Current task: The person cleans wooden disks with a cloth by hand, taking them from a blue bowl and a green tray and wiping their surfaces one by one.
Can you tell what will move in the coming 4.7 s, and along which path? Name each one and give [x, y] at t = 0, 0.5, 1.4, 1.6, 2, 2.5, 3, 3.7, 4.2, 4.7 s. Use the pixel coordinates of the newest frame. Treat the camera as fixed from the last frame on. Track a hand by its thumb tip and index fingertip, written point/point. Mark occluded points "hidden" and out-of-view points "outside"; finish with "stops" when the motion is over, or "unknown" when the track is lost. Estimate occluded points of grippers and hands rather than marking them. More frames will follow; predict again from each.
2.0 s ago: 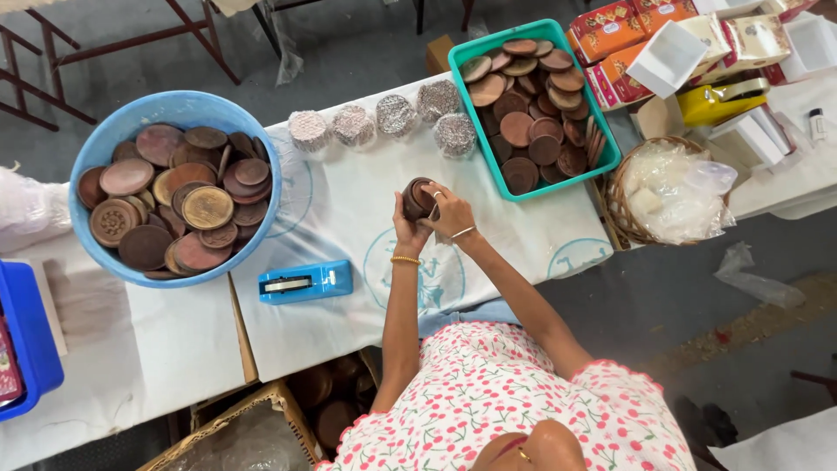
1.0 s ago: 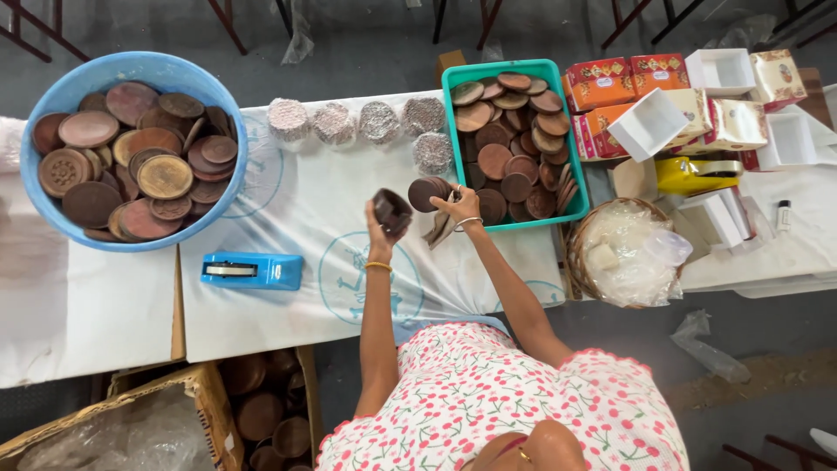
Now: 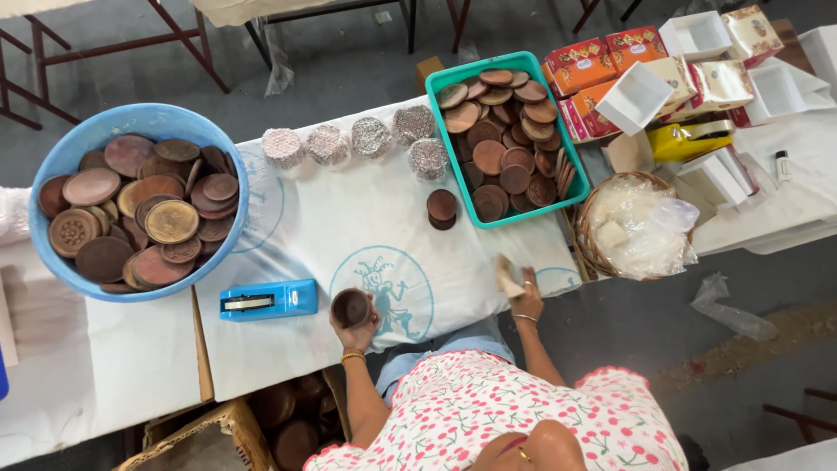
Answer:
round wooden coaster holder: [351, 309] [378, 280] [391, 215] [399, 210] [401, 211] [406, 200] [409, 207] [401, 215] [397, 219] [389, 216]
beige wiping cloth: [509, 276] [530, 256] [395, 194] [408, 192] [419, 200] [425, 216] [440, 193] [398, 200] [447, 198] [442, 194]
left hand: [330, 307]/[359, 288] [353, 264]/[384, 259] [371, 192]/[397, 184] [388, 188]/[408, 180] [399, 186]/[424, 184] [405, 177]/[422, 171] [406, 184]/[428, 184] [406, 203]/[416, 198] [414, 228]/[412, 227] [405, 225]/[394, 211]
right hand: [514, 284]/[524, 265] [542, 262]/[542, 257] [407, 212]/[400, 201] [415, 204]/[414, 199] [416, 208]/[412, 202] [423, 202]/[424, 192] [439, 184]/[432, 187] [400, 200]/[399, 195] [450, 198]/[454, 209] [454, 198]/[450, 182]

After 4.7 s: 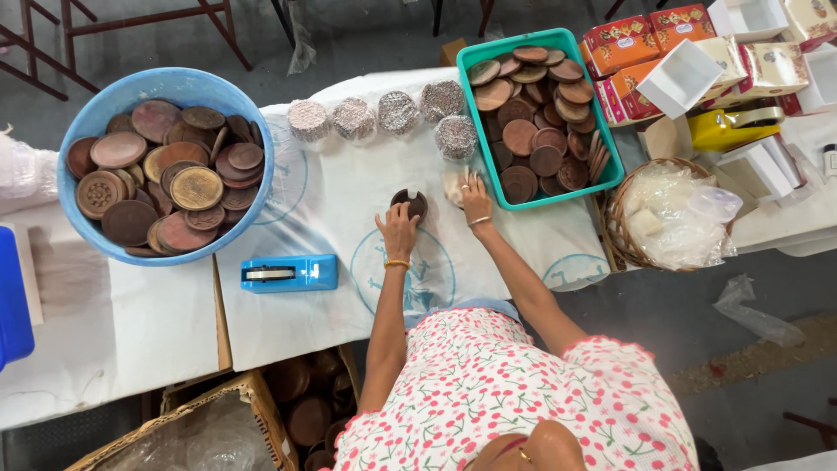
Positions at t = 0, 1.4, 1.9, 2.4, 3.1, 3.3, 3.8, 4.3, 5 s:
beige wiping cloth: [455, 186] [414, 202] [402, 213] [408, 215] [458, 192] [417, 210] [408, 202] [398, 214] [385, 228]
left hand: [417, 215]/[407, 201] [394, 192]/[424, 187] [370, 196]/[400, 178] [380, 190]/[413, 175] [393, 192]/[400, 183] [409, 198]/[421, 191] [390, 198]/[420, 182] [374, 201]/[398, 187] [374, 207]/[404, 188]
right hand: [467, 190]/[464, 173] [409, 223]/[405, 199] [411, 223]/[406, 211] [403, 221]/[398, 204] [456, 189]/[456, 187] [419, 209]/[422, 203] [397, 217]/[385, 195] [400, 207]/[389, 187] [386, 239]/[371, 223]

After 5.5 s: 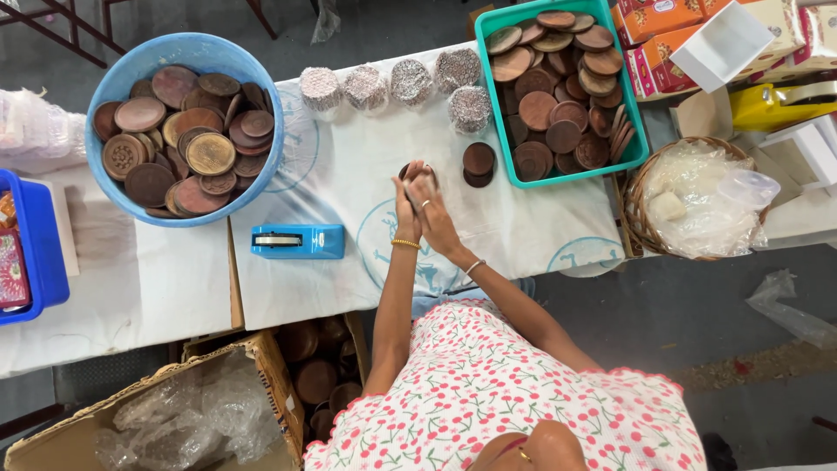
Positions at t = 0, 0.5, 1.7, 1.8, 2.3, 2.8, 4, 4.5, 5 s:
beige wiping cloth: [417, 192] [448, 163] [471, 155] [465, 156] [440, 183] [425, 193] [424, 184] [448, 177] [417, 187]
dark wooden disk: hidden hidden hidden hidden hidden hidden [438, 171] [423, 188] hidden
left hand: [392, 175]/[414, 160] [397, 186]/[395, 179] [401, 194]/[399, 187] [405, 191]/[404, 184] [402, 175]/[420, 168] [401, 174]/[431, 154] [399, 167]/[437, 151] [406, 167]/[419, 168] [400, 170]/[426, 154]
right hand: [417, 209]/[406, 186] [450, 170]/[457, 157] [473, 163]/[478, 143] [471, 170]/[471, 145] [451, 186]/[446, 180] [432, 202]/[429, 178] [430, 205]/[414, 183] [455, 174]/[447, 159] [415, 195]/[412, 168]

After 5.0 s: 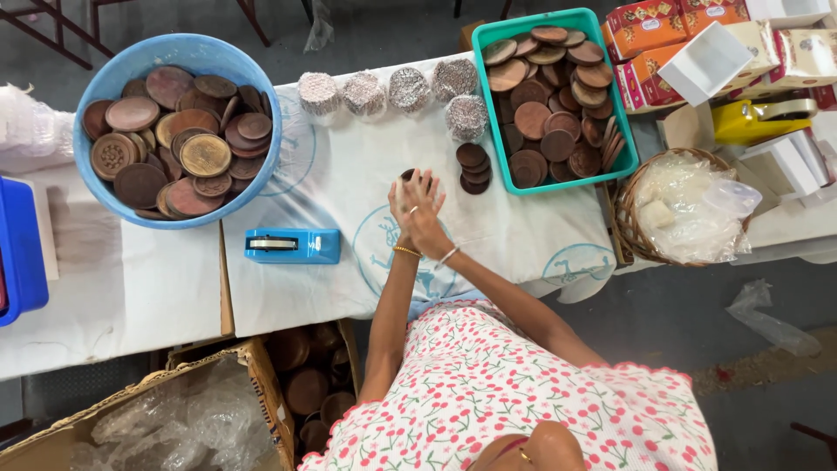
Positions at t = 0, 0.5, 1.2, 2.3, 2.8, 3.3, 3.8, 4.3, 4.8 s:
beige wiping cloth: [409, 199] [407, 198] [419, 195] [429, 191] [427, 200] [428, 188] [413, 182] [419, 185] [496, 175]
dark wooden disk: hidden hidden [396, 200] [423, 202] [416, 198] stops
left hand: [391, 182]/[418, 167] [382, 189]/[396, 165] [371, 193]/[402, 169] [405, 183]/[425, 208] [400, 187]/[414, 186] [381, 185]/[378, 170] [659, 369]/[678, 331] [631, 350]/[703, 337] [425, 234]/[420, 192]
right hand: [407, 207]/[405, 181] [406, 216]/[399, 192] [411, 208]/[413, 181] [417, 204]/[427, 175] [430, 195]/[424, 205] [432, 193]/[433, 186] [414, 200]/[415, 182] [420, 194]/[421, 192] [505, 163]/[500, 172]

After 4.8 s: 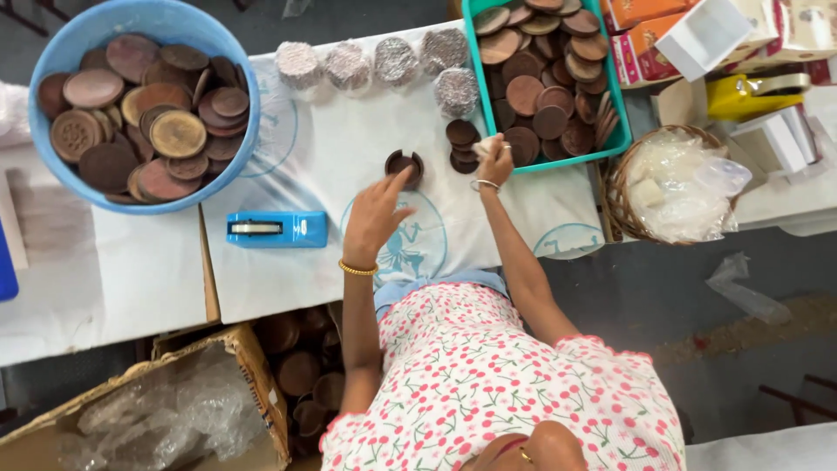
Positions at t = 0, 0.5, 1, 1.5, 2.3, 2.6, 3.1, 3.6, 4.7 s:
beige wiping cloth: [485, 147] [452, 125] [445, 136] [432, 147] [400, 172] [399, 153] [387, 172] [382, 163] [392, 159]
dark wooden disk: hidden hidden hidden hidden hidden [387, 168] [376, 158] [387, 151] [391, 148]
left hand: [413, 211]/[407, 167] [391, 239]/[371, 214] [405, 213]/[404, 199] [393, 213]/[392, 202] [387, 156]/[421, 139] [364, 151]/[395, 135] [349, 141]/[385, 128] [352, 138]/[393, 127] [354, 143]/[404, 134]
right hand: [495, 133]/[490, 142] [445, 133]/[457, 123] [447, 140]/[455, 125] [438, 136]/[444, 134] [402, 181]/[403, 151] [393, 162]/[397, 132] [385, 176]/[372, 157] [387, 169]/[375, 156] [390, 165]/[383, 155]

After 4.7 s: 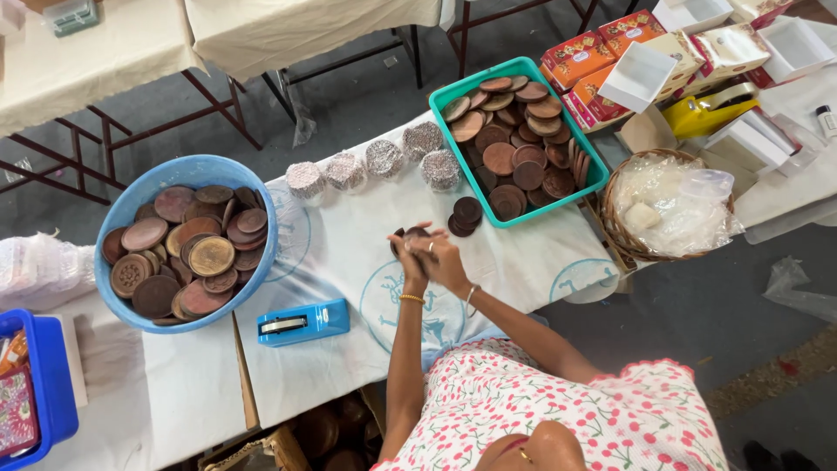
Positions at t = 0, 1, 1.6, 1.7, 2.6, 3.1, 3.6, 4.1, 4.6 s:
beige wiping cloth: [418, 245] [439, 254] hidden hidden hidden [406, 220] [412, 240] [419, 260] [425, 282]
dark wooden disk: [416, 237] [405, 248] hidden hidden [406, 239] [402, 238] [406, 251] [417, 259] [418, 256]
left hand: [384, 239]/[425, 224] [383, 238]/[395, 229] [389, 223]/[412, 202] [389, 224]/[415, 204] [391, 224]/[414, 208] [384, 227]/[406, 208] [394, 238]/[410, 222] [409, 242]/[417, 236] [423, 244]/[429, 240]
right hand: [418, 250]/[410, 242] [428, 239]/[428, 232] [408, 248]/[402, 222] [404, 248]/[398, 224] [409, 231]/[404, 210] [409, 227]/[406, 205] [405, 231]/[402, 212] [400, 259]/[406, 224] [406, 255]/[402, 231]

